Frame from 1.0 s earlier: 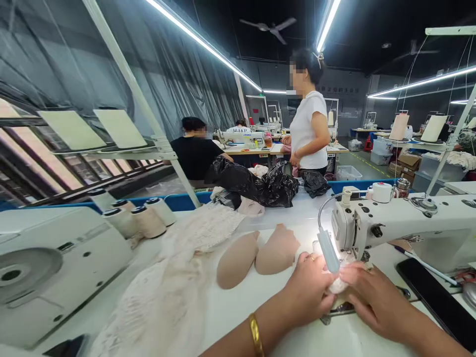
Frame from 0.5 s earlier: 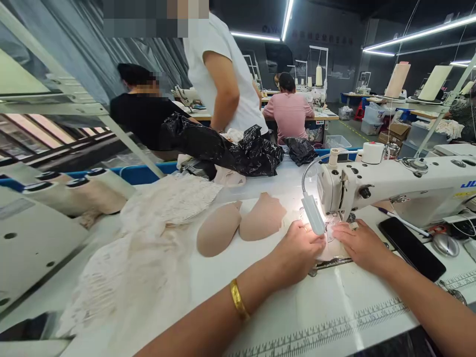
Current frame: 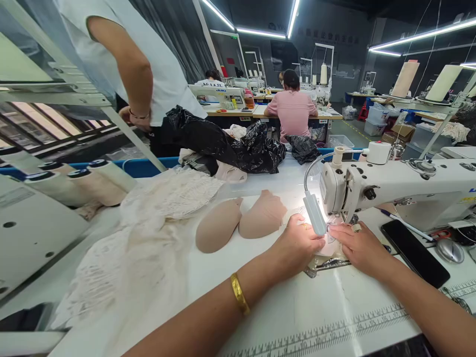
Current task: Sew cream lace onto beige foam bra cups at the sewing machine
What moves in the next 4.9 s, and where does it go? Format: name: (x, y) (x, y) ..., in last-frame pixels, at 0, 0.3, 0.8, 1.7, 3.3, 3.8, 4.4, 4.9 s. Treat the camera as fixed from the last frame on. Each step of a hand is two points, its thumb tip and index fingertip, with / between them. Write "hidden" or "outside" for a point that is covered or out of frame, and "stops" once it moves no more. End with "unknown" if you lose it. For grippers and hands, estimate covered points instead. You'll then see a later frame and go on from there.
sheer cream lace panel: hidden hidden hidden hidden (126, 307) outside (284, 313) (295, 290)
metal thread snips: (331, 264) (331, 264) (331, 264) (331, 264) hidden (375, 252) stops
left hand: (307, 244)/(311, 253) (308, 243)/(311, 251) (309, 243)/(313, 251) (309, 248)/(315, 254) (118, 321)/(121, 308) (242, 341)/(236, 356) (263, 248)/(266, 237) (256, 230)/(256, 228)
right hand: (348, 243)/(328, 236) (347, 243)/(328, 233) (347, 233)/(336, 229) (346, 242)/(337, 246) unknown

